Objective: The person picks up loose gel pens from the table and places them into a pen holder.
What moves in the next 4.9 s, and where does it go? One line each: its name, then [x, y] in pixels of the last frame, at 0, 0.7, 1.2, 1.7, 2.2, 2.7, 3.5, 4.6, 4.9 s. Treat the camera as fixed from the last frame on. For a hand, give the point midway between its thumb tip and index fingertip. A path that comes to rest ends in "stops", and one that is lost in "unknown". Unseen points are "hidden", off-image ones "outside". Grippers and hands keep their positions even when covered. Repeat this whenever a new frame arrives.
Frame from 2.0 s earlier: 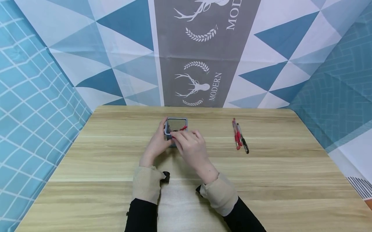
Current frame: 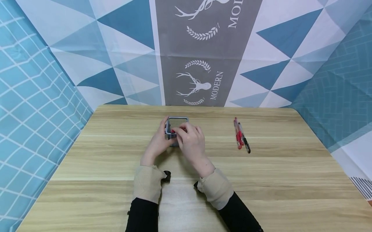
right hand: [171, 130] [178, 125] [192, 119] [219, 110] [235, 109] [247, 111] [253, 117] [248, 138] [244, 148]

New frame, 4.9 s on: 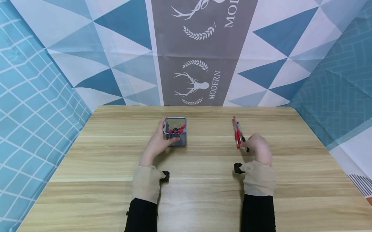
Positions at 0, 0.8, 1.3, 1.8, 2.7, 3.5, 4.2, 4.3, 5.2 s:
black gel pen: [242, 137] [243, 137] [244, 135] [248, 130] [252, 123] [239, 114] [224, 110] [218, 110] [193, 120]
right hand: [242, 148] [244, 150] [247, 148] [252, 136] [260, 114] [247, 107] [237, 106] [231, 107] [201, 114]

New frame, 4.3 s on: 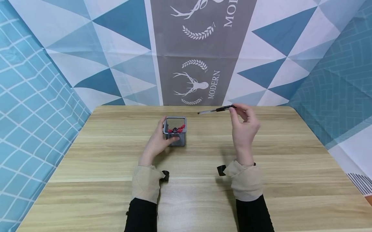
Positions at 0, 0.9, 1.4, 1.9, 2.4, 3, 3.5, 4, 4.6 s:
black gel pen: [217, 110] [193, 119] [187, 124] [184, 125] stops
right hand: [231, 106] [200, 113] [190, 118] [184, 122] [182, 126] [182, 126] [184, 122] [207, 116] [222, 115]

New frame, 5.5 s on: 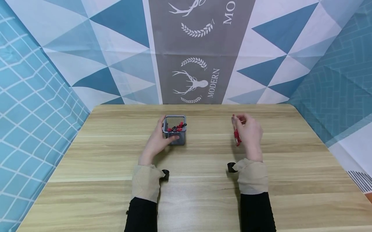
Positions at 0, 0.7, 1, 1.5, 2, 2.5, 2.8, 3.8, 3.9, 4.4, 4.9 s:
right hand: [234, 117] [238, 122] [240, 126] [240, 128] [240, 132] [238, 137] [237, 142] [235, 143] [235, 143] [235, 138] [243, 127]

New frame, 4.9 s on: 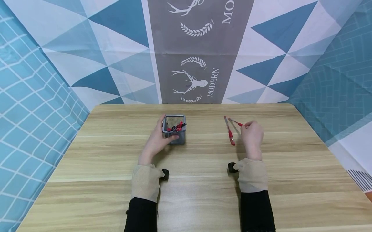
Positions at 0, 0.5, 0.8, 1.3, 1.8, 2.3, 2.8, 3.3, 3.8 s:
red gel pen: [239, 124] [243, 121] [243, 118] [242, 115] [238, 112] [217, 110] [202, 113] [191, 118] [185, 121]
right hand: [243, 126] [248, 119] [250, 114] [251, 107] [246, 104] [224, 104] [207, 108] [195, 113] [187, 116]

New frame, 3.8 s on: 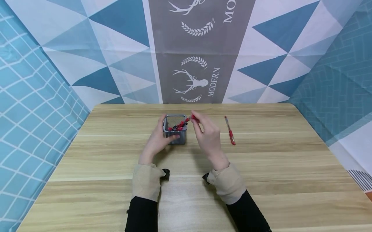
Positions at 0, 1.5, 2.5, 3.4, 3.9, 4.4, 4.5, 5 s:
right hand: [188, 116] [183, 121] [187, 120] [216, 112] [231, 113] [231, 121] [231, 122] [232, 132]

